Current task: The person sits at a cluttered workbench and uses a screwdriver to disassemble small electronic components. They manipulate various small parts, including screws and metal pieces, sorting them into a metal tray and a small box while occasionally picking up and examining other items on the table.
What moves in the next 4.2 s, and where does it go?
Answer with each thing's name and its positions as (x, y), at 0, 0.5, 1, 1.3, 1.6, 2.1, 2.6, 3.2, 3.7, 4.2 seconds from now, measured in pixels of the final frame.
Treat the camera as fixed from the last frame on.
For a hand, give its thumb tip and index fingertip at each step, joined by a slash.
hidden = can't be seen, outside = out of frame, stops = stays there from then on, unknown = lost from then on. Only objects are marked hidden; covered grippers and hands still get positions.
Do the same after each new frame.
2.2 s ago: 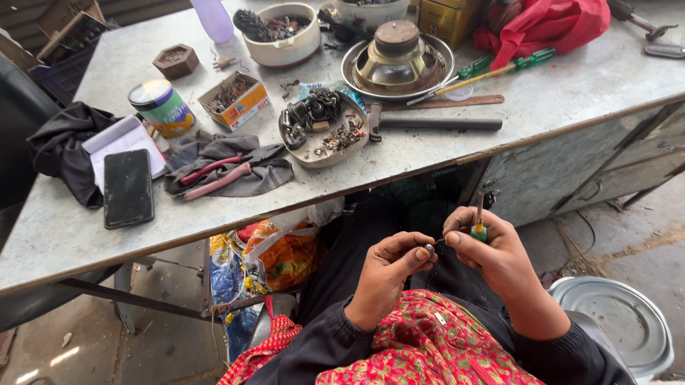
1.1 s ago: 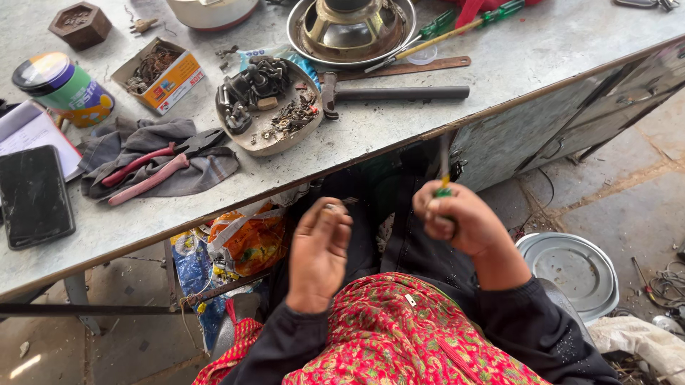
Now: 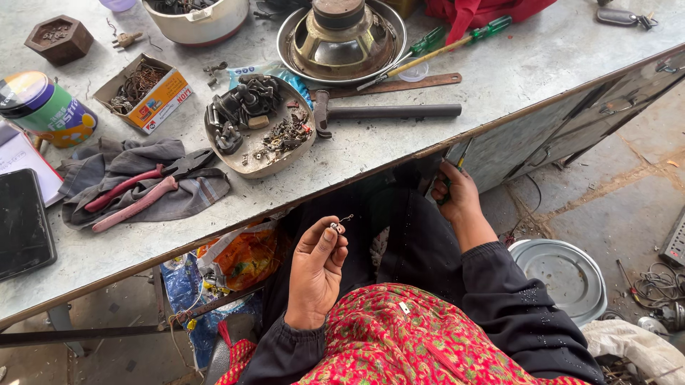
short green-handled screwdriver: (458, 166) (461, 213) (423, 259) (416, 266) (407, 274) (412, 277) (410, 267) (401, 277) (383, 287) (388, 291)
small metal electrical component: (337, 227) (365, 238) (382, 256) (380, 258) (375, 263) (381, 264) (384, 257) (324, 244) (325, 257) (327, 262)
left hand: (328, 233)/(333, 220) (359, 244)/(363, 230) (378, 266)/(379, 249) (377, 269)/(378, 253) (374, 265)/(377, 253) (376, 269)/(378, 255) (374, 270)/(376, 257) (315, 250)/(322, 233) (313, 262)/(319, 245) (319, 267)/(323, 250)
right hand: (445, 162)/(447, 164) (425, 207)/(424, 201) (387, 257)/(392, 251) (388, 260)/(392, 254) (384, 268)/(389, 253) (386, 267)/(392, 256) (386, 259)/(392, 253) (407, 298)/(387, 265) (403, 297)/(373, 270) (405, 288)/(371, 283)

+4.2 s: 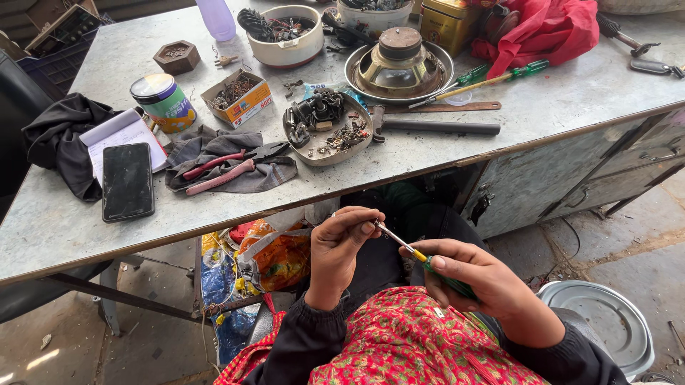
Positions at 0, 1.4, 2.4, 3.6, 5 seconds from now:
short green-handled screwdriver: (425, 260) (430, 243) (459, 251) (457, 246) (495, 223)
small metal electrical component: (377, 224) (388, 223) (425, 240) (424, 240) (397, 223)
left hand: (369, 227)/(375, 213) (380, 224)/(385, 217) (418, 243)/(423, 232) (417, 242)/(422, 235) (386, 224)/(393, 224)
right hand: (440, 257)/(409, 253) (433, 257)/(425, 230) (431, 244)/(435, 236) (429, 242)/(429, 231) (502, 191)/(505, 194)

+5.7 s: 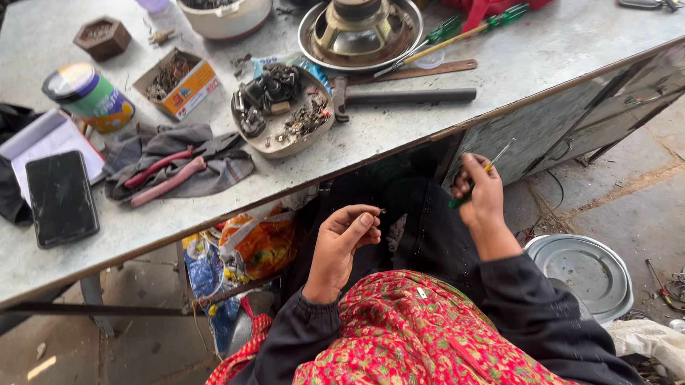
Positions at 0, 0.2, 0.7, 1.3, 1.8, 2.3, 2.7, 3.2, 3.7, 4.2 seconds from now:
short green-handled screwdriver: (482, 171) (443, 195) (474, 176) (486, 163) (410, 227) (418, 220) (481, 157) (482, 159) (406, 221) (412, 208)
small metal electrical component: (380, 212) (388, 215) (376, 216) (376, 215) (379, 216) (390, 225) (387, 225) (383, 224) (383, 220) (376, 210)
left hand: (366, 216)/(375, 211) (373, 218)/(382, 213) (369, 216)/(376, 207) (369, 218)/(376, 205) (371, 220)/(376, 201) (382, 229)/(386, 209) (380, 226)/(385, 209) (378, 224)/(382, 206) (377, 227)/(378, 214) (374, 212)/(376, 206)
right hand: (465, 157)/(464, 159) (418, 199)/(410, 188) (449, 173)/(452, 172) (465, 154)/(467, 152) (391, 217)/(390, 210) (404, 214)/(403, 209) (460, 150)/(462, 149) (462, 150)/(463, 149) (388, 226)/(386, 216) (387, 211)/(387, 196)

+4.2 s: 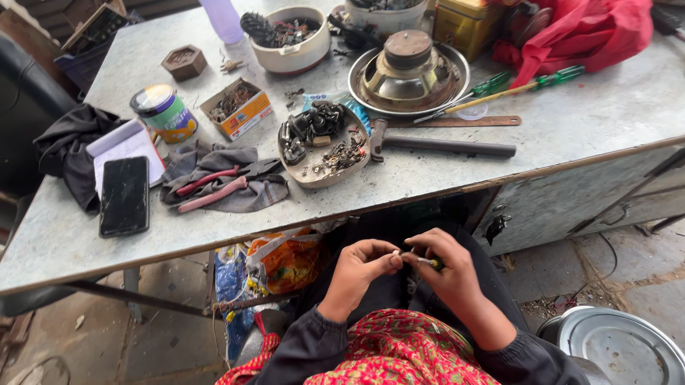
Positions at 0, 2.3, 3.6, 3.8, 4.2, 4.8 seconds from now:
short green-handled screwdriver: (431, 262) (524, 142) stops
small metal terminal with wire: hidden hidden (288, 113) (273, 101) hidden hidden
left hand: (394, 256)/(398, 250) (233, 116)/(219, 108) (274, 113)/(285, 107) (289, 114)/(301, 112) (242, 102)/(238, 95) (282, 108)/(279, 96)
right hand: (408, 257)/(410, 242) (407, 237)/(403, 229) (310, 133)/(307, 121) (289, 116)/(269, 97) (320, 135)/(312, 126) (332, 152)/(325, 145)

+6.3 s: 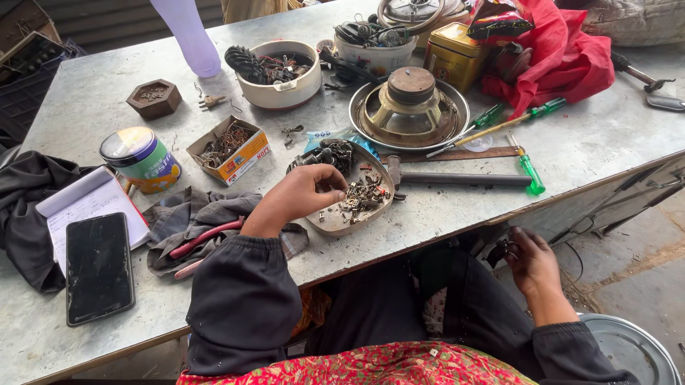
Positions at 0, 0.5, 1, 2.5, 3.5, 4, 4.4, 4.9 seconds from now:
small silver metal contact piece: hidden hidden (349, 203) (518, 369) hidden hidden hidden hidden
left hand: (344, 197)/(345, 188) (342, 203)/(346, 194) (347, 205)/(350, 195) (506, 367)/(514, 355) (474, 323)/(478, 281) (445, 309)/(442, 272) (439, 307)/(440, 274) (438, 306)/(442, 274)
right hand: (518, 232)/(517, 231) (523, 233)/(520, 227) (511, 231)/(515, 228) (535, 378)/(531, 364) (532, 239)/(533, 238) (496, 224)/(490, 220) (492, 227)/(486, 225) (488, 223)/(487, 212)

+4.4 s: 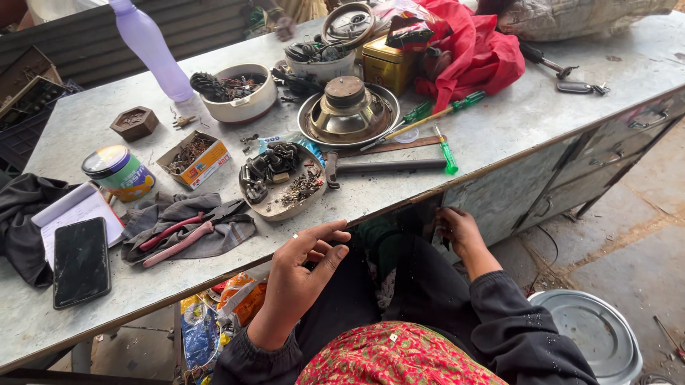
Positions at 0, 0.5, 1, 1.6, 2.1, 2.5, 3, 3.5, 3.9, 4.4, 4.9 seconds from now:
left hand: (345, 251)/(343, 225) (343, 250)/(344, 224) (336, 253)/(338, 227) (327, 256)/(329, 230) (324, 256)/(326, 230) (326, 258)/(327, 232) (328, 254)/(329, 228) (335, 254)/(338, 228) (332, 253)/(333, 227) (318, 250)/(320, 226) (291, 251)/(293, 228)
right hand: (441, 210)/(438, 209) (437, 206)/(437, 197) (437, 202)/(434, 204) (438, 201)/(438, 202) (439, 200)/(436, 201) (439, 199)/(437, 203) (439, 212)/(438, 214) (435, 215)/(437, 208) (436, 219)/(438, 216) (489, 222)/(482, 218) (602, 290)/(593, 282)

